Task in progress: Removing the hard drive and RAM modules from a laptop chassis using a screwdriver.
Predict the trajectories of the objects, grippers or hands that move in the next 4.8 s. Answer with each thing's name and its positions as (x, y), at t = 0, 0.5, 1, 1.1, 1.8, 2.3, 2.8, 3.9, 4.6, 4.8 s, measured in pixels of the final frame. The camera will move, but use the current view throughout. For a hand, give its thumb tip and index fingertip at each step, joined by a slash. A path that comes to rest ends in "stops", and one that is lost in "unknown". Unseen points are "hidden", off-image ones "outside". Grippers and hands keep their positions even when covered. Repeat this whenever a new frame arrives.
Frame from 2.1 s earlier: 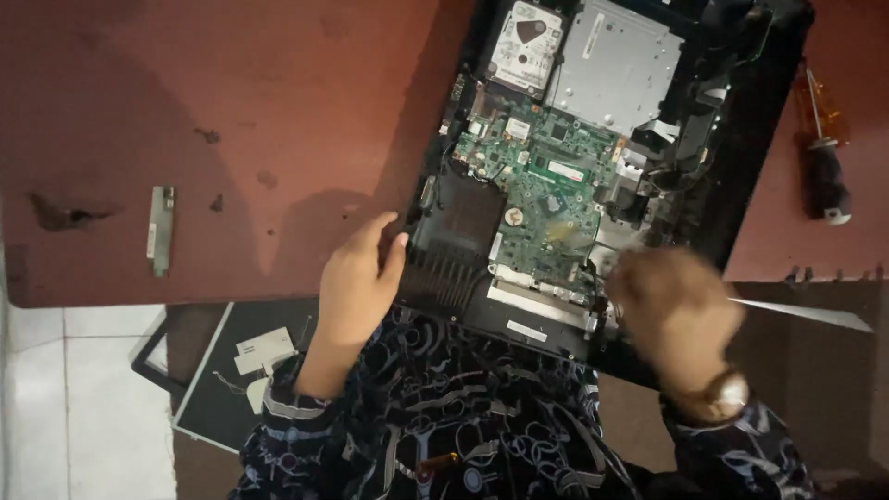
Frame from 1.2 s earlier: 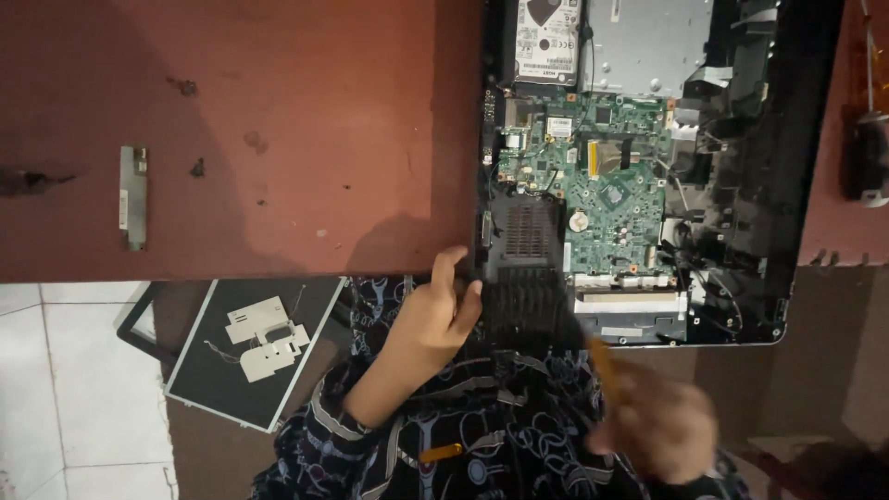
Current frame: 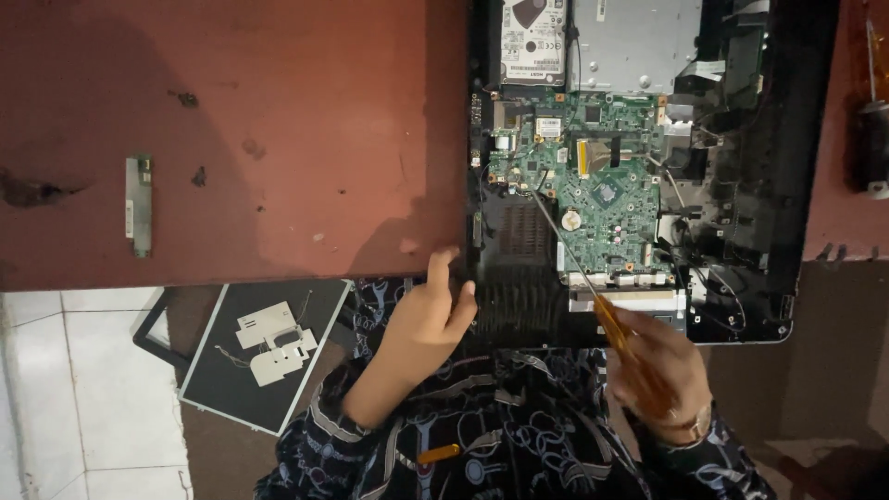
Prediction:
open black laptop chassis: (642, 139) (642, 139) (642, 139) (642, 139) (623, 132) (587, 131) (612, 123) (584, 129) (571, 137) (571, 129)
long orange-handled screwdriver: (606, 311) (646, 349) (698, 299) (688, 291) (648, 314) (756, 188) (784, 208) (705, 239) (696, 240) (678, 248)
left hand: (471, 292)/(461, 259) (474, 294)/(458, 255) (472, 166)/(454, 125) (469, 166)/(452, 125) (473, 152)/(476, 78) (513, 300)/(519, 279) (449, 273)/(448, 256) (445, 267)/(441, 232) (397, 263)/(362, 232) (383, 263)/(371, 239)
right hand: (603, 366)/(617, 338) (691, 420)/(674, 383) (796, 352)/(762, 300) (788, 344)/(760, 296) (685, 339)/(752, 330) (789, 177)/(752, 188) outside/(813, 193) (773, 240)/(859, 235) (805, 281)/(755, 223) (757, 262)/(791, 242)

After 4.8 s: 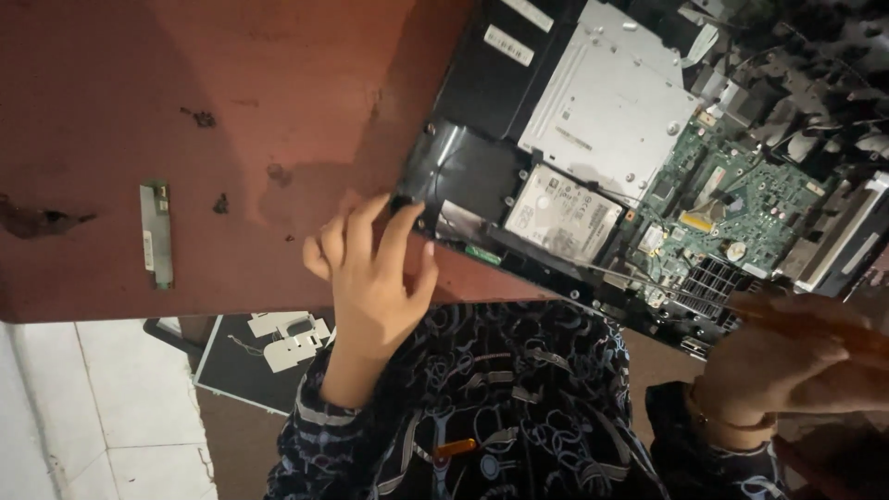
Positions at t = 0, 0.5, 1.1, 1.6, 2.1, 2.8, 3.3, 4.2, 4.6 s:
long orange-handled screwdriver: (750, 308) (713, 304) (692, 311) (673, 243) (674, 265) (671, 293) (629, 259) (605, 266) (620, 254)
left hand: (424, 238)/(416, 208) (513, 266)/(516, 230) (448, 243)/(512, 240) (500, 254)/(512, 257) (508, 275)/(517, 247) (558, 223)/(555, 233) (541, 218)/(557, 237) (563, 223)/(539, 229) (550, 215)/(562, 229)
right hand: (835, 348)/outside (746, 355)/(802, 328) (728, 359)/(721, 297) (704, 337)/(808, 286) (698, 361)/(752, 327) (677, 399)/(730, 311) (809, 366)/(703, 290) (676, 373)/(720, 252) (707, 298)/(874, 162)

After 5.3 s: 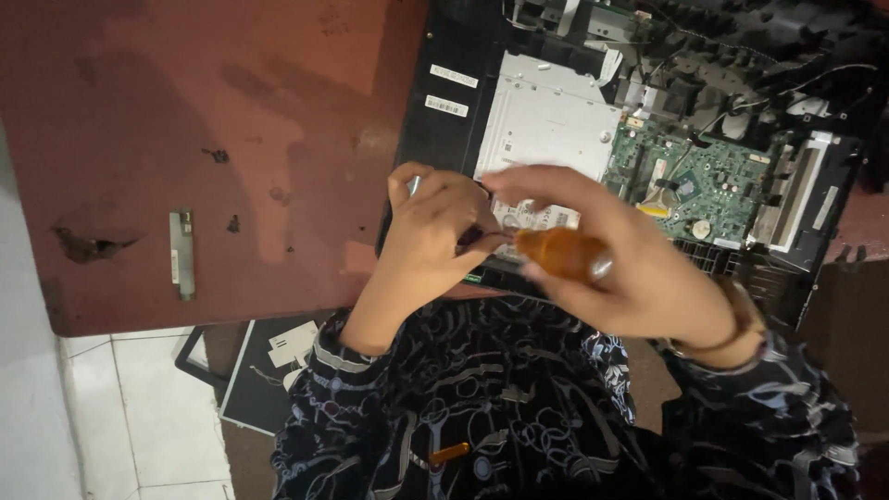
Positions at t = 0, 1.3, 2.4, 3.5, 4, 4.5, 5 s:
long orange-handled screwdriver: (539, 246) (635, 207) (641, 245) (664, 215) (636, 190) (624, 174) (621, 148)
left hand: (507, 232)/(488, 232) (391, 257)/(396, 257) (442, 270)/(435, 244) (281, 246)/(285, 242) (269, 256)/(276, 245) (442, 276)/(446, 256) (453, 275)/(453, 257)
right hand: (529, 270)/(521, 182) (535, 223)/(533, 223) (518, 257)/(512, 260) (566, 207)/(568, 205) (542, 197)/(547, 199) (532, 185)/(533, 180) (536, 180)/(537, 180)

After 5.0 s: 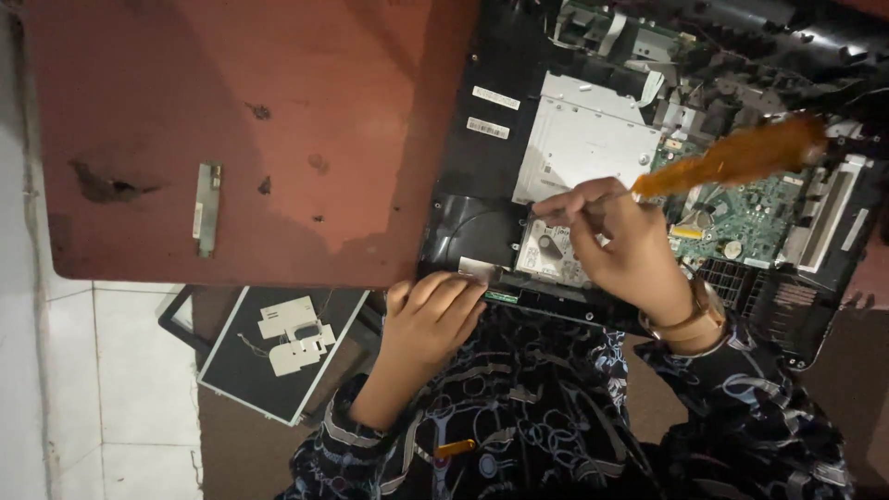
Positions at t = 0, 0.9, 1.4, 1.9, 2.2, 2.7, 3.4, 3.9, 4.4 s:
long orange-handled screwdriver: (664, 182) (666, 185) (582, 256) (584, 256) (570, 273) (572, 267) (639, 237) (627, 238) (648, 229)
left hand: (483, 299)/(484, 280) (485, 314)/(485, 291) (586, 274)/(621, 240) (604, 295)/(657, 215) (631, 346)/(594, 263) (603, 277)/(632, 256) (590, 269)/(612, 190) (484, 256)/(494, 227) (478, 240)/(486, 230)
right hand: (572, 208)/(575, 210) (571, 225)/(573, 226) (538, 264)/(544, 265) (527, 255)/(525, 229) (545, 284)/(533, 250) (554, 265)/(545, 259) (557, 235)/(558, 221) (557, 253)/(542, 210) (570, 235)/(559, 254)

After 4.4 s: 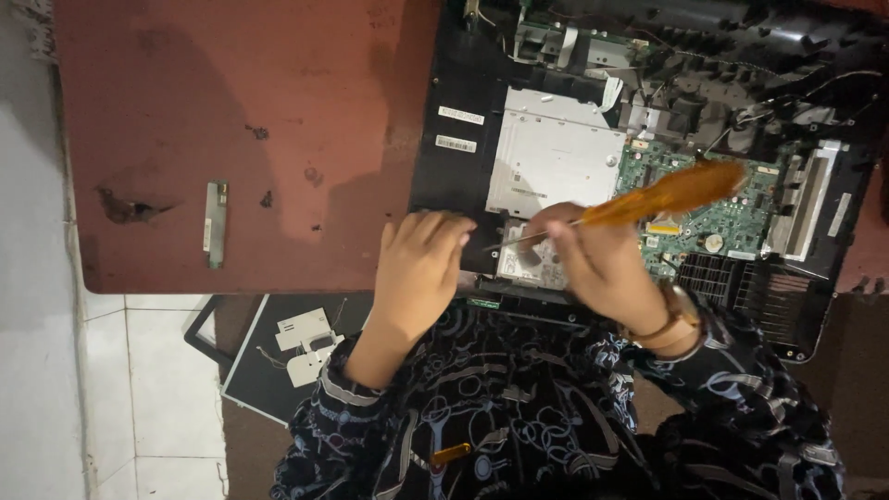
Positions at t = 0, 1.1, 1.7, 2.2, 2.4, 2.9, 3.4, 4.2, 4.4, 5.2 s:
open black laptop chassis: (636, 164) (636, 164) (636, 164) (636, 164) (636, 164) (636, 164) (654, 163) (638, 177) stops
long orange-handled screwdriver: (614, 214) (669, 204) (660, 195) (607, 187) (621, 191) (760, 233) (731, 239) (671, 198) stops
white-labelled hard drive: (536, 257) (536, 257) (536, 257) (536, 257) (536, 257) (536, 257) (536, 257) (555, 251) stops
left hand: (461, 238)/(469, 228) (481, 253)/(471, 228) (317, 247)/(312, 252) (307, 235)/(308, 233) (299, 241)/(303, 235) (485, 262)/(473, 254) (495, 267)/(466, 242) (532, 265)/(498, 244) (531, 261)/(499, 248) (531, 253)/(502, 247)
right hand: (540, 225)/(534, 245) (612, 205)/(578, 223) (603, 198)/(583, 241) (561, 189)/(554, 214) (600, 193)/(594, 221) (748, 226)/(715, 222) (749, 189)/(715, 185) (567, 315)/(567, 279) (552, 326)/(561, 277) (559, 322)/(567, 297)

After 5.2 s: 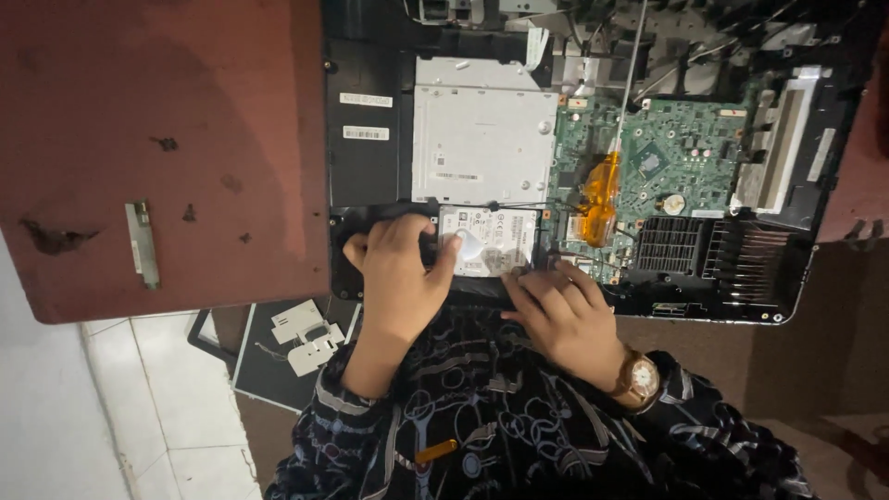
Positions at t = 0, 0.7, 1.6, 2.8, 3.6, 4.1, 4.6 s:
white-labelled hard drive: (486, 242) (484, 244) (433, 236) (255, 242) (168, 268) (176, 270) (153, 270)
left hand: (462, 241)/(433, 237) (452, 231)/(431, 229) (416, 250)/(401, 213) (201, 259)/(206, 244) (105, 296)/(127, 283) (114, 300)/(135, 292) (94, 316)/(92, 295)
right hand: (500, 310)/(505, 283) (488, 301)/(487, 300) (493, 308)/(481, 294) (500, 298)/(476, 297) (515, 323)/(490, 304) (581, 296)/(547, 287) (538, 320)/(541, 290)

